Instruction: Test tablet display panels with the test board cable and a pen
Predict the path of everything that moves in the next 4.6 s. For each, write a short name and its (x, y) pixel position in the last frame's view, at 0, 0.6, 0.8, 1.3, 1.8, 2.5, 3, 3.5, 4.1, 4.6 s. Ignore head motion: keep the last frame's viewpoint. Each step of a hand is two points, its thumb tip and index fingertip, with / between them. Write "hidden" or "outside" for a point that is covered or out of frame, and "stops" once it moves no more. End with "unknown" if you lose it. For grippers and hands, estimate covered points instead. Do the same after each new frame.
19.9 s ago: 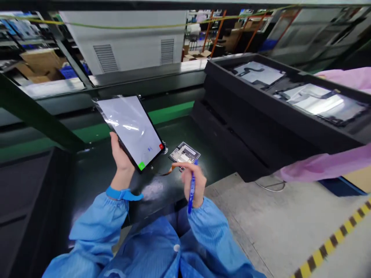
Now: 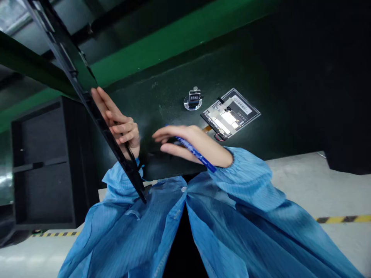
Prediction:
tablet display panel: (87, 97) (97, 94) (80, 90) (81, 93) (106, 96) (136, 100) (127, 97) (124, 95) (133, 118) (141, 135)
blue pen: (194, 152) (195, 148) (204, 143) (217, 138) (220, 138) (211, 135) (207, 133) (204, 134) (202, 149) (204, 156)
black and orange ribbon cable: (206, 129) (181, 146) (182, 140) (176, 139) (181, 133) (184, 124) (184, 126) (180, 124) (178, 144) (183, 144)
left hand: (105, 109)/(108, 97) (87, 106)/(95, 88) (77, 103)/(81, 87) (75, 112)/(81, 94) unknown
right hand: (161, 146)/(155, 139) (176, 155)/(171, 145) (178, 148)/(191, 143) (188, 139)/(191, 142) (190, 131)/(190, 136) (184, 125)/(185, 128) (188, 126)/(190, 130) (182, 123)/(174, 117) (182, 144)/(188, 140) (183, 149)/(194, 144)

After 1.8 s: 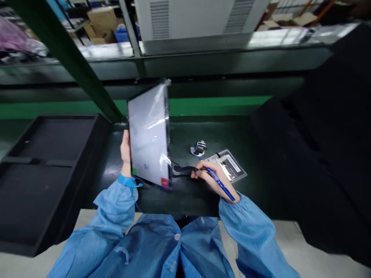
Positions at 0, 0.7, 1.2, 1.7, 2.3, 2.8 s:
tablet display panel: (139, 125) (159, 134) (153, 130) (152, 129) (152, 147) (153, 162)
blue pen: (219, 183) (212, 179) (208, 177) (206, 177) (203, 189) (204, 196)
black and orange ribbon cable: (188, 170) (191, 163) (190, 165) (188, 163) (184, 179) (187, 181)
right hand: (196, 171)/(195, 175) (192, 165)/(191, 167) (194, 166)/(194, 170) (190, 163)/(184, 156) (187, 180)/(192, 178) (188, 185)/(197, 183)

